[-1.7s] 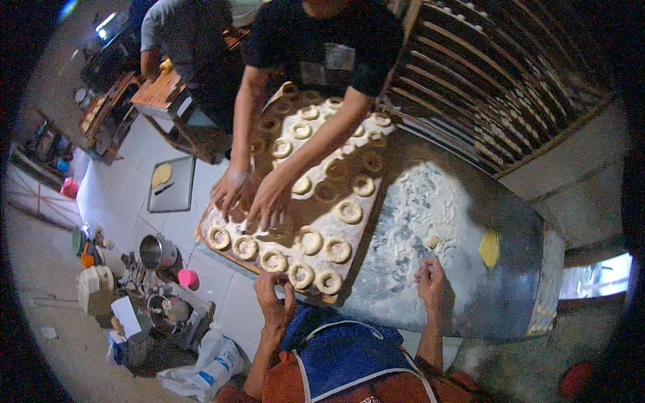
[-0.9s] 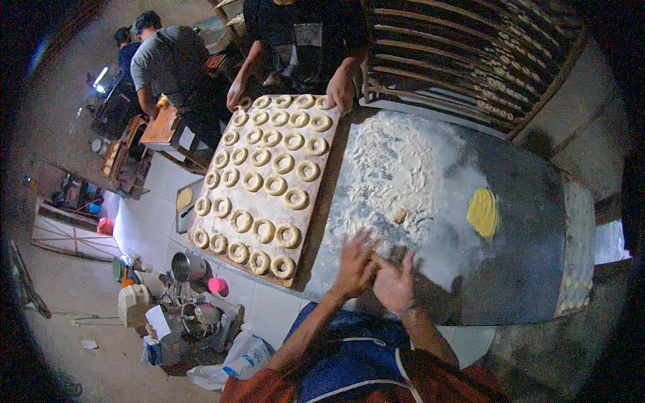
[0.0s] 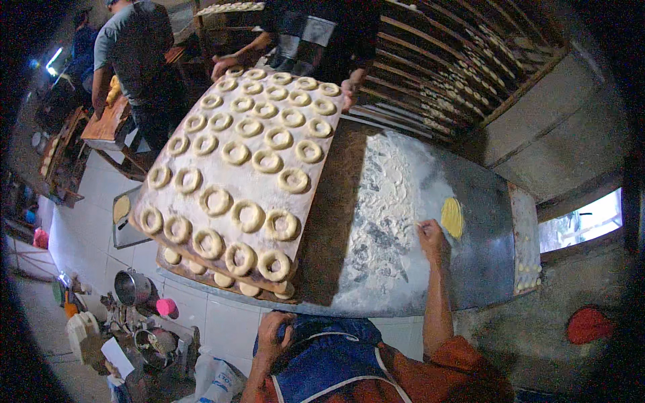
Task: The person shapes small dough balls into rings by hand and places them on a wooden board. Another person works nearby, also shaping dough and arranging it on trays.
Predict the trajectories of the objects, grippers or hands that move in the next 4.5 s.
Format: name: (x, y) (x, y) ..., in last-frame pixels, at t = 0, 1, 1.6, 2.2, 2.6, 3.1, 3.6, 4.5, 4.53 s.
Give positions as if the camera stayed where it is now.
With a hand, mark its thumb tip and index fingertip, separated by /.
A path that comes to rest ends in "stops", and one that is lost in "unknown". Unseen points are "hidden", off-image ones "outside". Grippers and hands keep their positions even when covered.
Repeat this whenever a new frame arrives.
small dough scrap: (419, 226) (434, 236) stops
pale round dough piece: (284, 290) (277, 300) (363, 240) (384, 254) (383, 256) (346, 253) (302, 265) (274, 289) (272, 289)
pale round dough piece: (250, 288) (245, 286) (338, 231) stops
left hand: (289, 325)/(290, 318) (245, 290)/(242, 278) (355, 252)/(352, 240) (379, 253)/(376, 246) (367, 249)/(362, 241) (335, 238)/(341, 239) (293, 252)/(295, 258) (267, 287)/(258, 279) (266, 288)/(257, 279)
right hand: (417, 228)/(422, 227) (278, 303)/(275, 287) (367, 247)/(375, 240) (384, 261)/(382, 240) (398, 239)/(382, 253) (354, 239)/(343, 253) (303, 252)/(303, 265) (285, 271)/(276, 256) (283, 270)/(273, 257)

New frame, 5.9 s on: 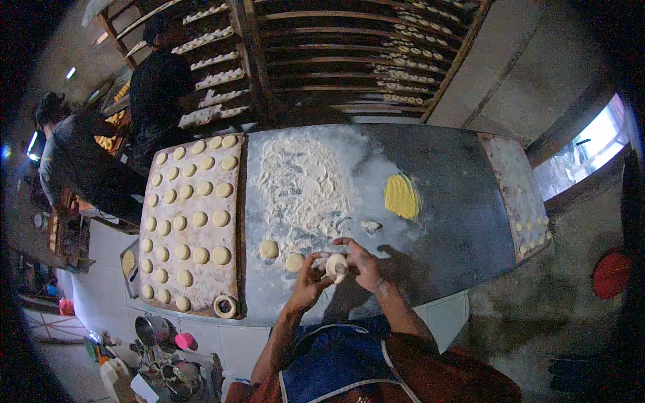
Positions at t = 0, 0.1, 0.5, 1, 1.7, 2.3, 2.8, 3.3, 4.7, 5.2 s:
pale round dough piece: (337, 266) (335, 266) (322, 264) (293, 272) (225, 281) (230, 277) (223, 277) stops
pale round dough piece: (221, 256) (221, 256) (221, 256) (221, 256) (221, 256) (223, 255) (322, 218) (317, 236) (277, 258) (228, 244)
pale round dough piece: (201, 255) (201, 255) (201, 255) (201, 255) (201, 255) (201, 255) (225, 250) hidden hidden hidden
left hand: (332, 270)/(326, 254) (330, 271)/(322, 255) (305, 255)/(311, 260) (275, 256)/(285, 265) (209, 275)/(221, 280) (218, 266)/(209, 261) (232, 245)/(223, 243) (316, 238)/(317, 234) (264, 248)/(267, 257) (206, 239)/(217, 251)
right hand: (345, 254)/(335, 246) (345, 248)/(335, 247) (324, 253)/(323, 254) (294, 259)/(300, 269) (226, 282)/(232, 276) (232, 257)/(226, 245) (326, 217)/(328, 213) (323, 241)/(334, 224) (278, 254)/(279, 251) (231, 251)/(239, 242)

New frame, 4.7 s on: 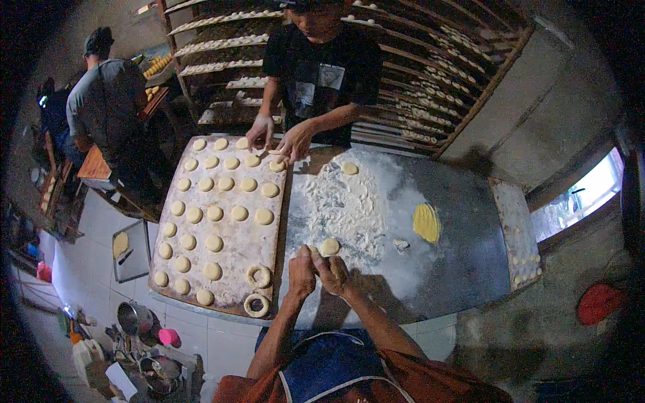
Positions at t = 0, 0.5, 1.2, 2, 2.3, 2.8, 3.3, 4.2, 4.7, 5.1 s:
pale round dough piece: (315, 264) (268, 245) (261, 244) stops
pale round dough piece: (212, 271) (212, 271) (211, 269) (367, 275) (364, 271) (373, 272) (350, 265) (264, 280) (229, 292) (228, 295)
pale round dough piece: (205, 296) (205, 296) (266, 292) (341, 281) hidden hidden hidden (334, 280) stops
left hand: (311, 252)/(309, 261) (243, 236)/(252, 250) (210, 282)/(202, 271) (351, 284)/(348, 271) (361, 272)/(359, 271) (370, 276)/(363, 261) (339, 256)/(339, 257) (256, 266)/(262, 272) (209, 282)/(211, 283) (225, 292)/(216, 285)
right hand: (313, 260)/(312, 258) (272, 251)/(279, 244) (223, 269)/(216, 261) (370, 273)/(377, 268) (364, 278)/(373, 269) (378, 264)/(369, 254) (349, 263)/(351, 266) (259, 276)/(265, 274) (238, 294)/(239, 273) (346, 276)/(353, 262)

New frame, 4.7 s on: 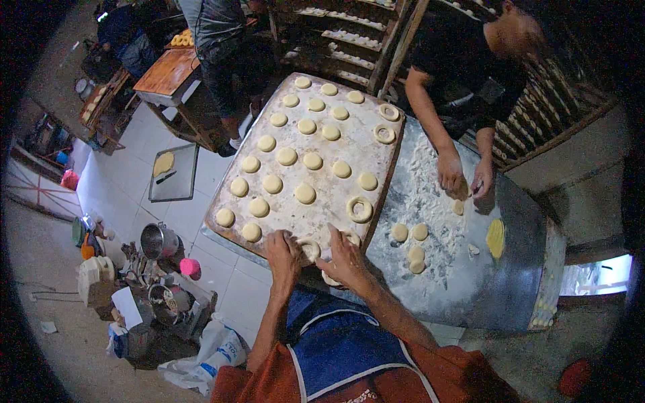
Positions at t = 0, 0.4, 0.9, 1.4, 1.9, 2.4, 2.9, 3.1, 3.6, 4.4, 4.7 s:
pale round dough piece: (416, 266) (416, 266) (426, 271) (429, 272) (438, 279) (419, 261) (388, 257) (372, 252) (317, 237) (317, 225) (317, 225)
pale round dough piece: (305, 193) (305, 193) (305, 193) (305, 193) (305, 193) (305, 193) (305, 193) (305, 193) (305, 193) (304, 195) (364, 239)
left hand: (287, 234)/(287, 235) (298, 249)/(291, 238) (386, 258)/(384, 246) (426, 274)/(425, 270) (431, 286)/(429, 263) (407, 247)/(408, 250) (390, 244)/(381, 244) (349, 230)/(357, 242) (294, 217)/(299, 225) (307, 215)/(298, 209) (249, 235)/(240, 230)
right hand: (319, 256)/(327, 233) (423, 265)/(433, 253) (423, 272)/(428, 270) (425, 280)/(437, 262) (440, 273)/(438, 262) (427, 247)/(410, 256) (388, 243)/(385, 256) (382, 242)/(376, 252) (331, 238)/(325, 236) (305, 199)/(308, 190) (358, 242)/(361, 232)

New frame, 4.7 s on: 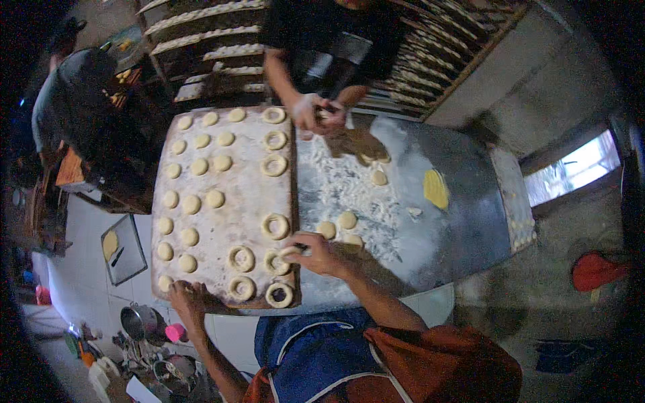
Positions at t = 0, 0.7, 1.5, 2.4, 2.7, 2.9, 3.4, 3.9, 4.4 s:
pale round dough piece: (326, 230) (326, 230) (326, 230) (326, 230) (326, 230) (321, 222) (332, 228) (372, 235) (382, 233)
pale round dough piece: (292, 252) (340, 235) (388, 216) stops
pale round dough piece: (184, 288) (390, 241) (374, 244) (273, 254) (246, 222) stops
left hand: (194, 287)/(185, 285) (384, 244)/(380, 240) (354, 235)/(352, 234) (253, 238)/(263, 248) (225, 210)/(229, 220) (236, 220)/(230, 221) (312, 233)/(308, 226) (362, 230)/(363, 224) (375, 230)/(372, 225)
right hand: (289, 257)/(288, 246) (385, 248)/(390, 233) (382, 225)/(365, 238) (269, 242)/(275, 248) (260, 231)/(265, 209) (310, 227)/(314, 205) (334, 230)/(341, 219) (368, 243)/(366, 211) (377, 225)/(376, 216)

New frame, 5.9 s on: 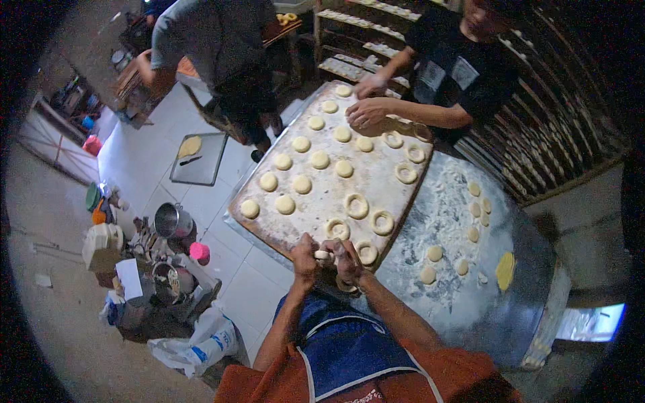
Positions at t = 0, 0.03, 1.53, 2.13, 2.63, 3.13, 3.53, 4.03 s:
pale round dough piece: (324, 256) (316, 257) (289, 236) stops
pale round dough piece: (285, 205) (285, 205) (435, 302) (458, 296) (456, 294) (436, 278) (399, 263) (344, 245)
pale round dough piece: (250, 209) (250, 209) (397, 274) (424, 287) stops
left hand: (309, 238)/(312, 249) (300, 237)/(304, 248) (399, 280)/(400, 266) (451, 296)/(451, 291) (446, 286)/(443, 279) (439, 269)/(436, 268) (384, 241)/(391, 251) (338, 229)/(338, 237)
right hand: (330, 246)/(324, 256) (323, 247)/(319, 254) (436, 302)/(443, 297) (448, 302)/(460, 285) (464, 284)/(454, 275) (428, 275)/(431, 267) (398, 263)/(400, 251) (348, 236)/(346, 246)

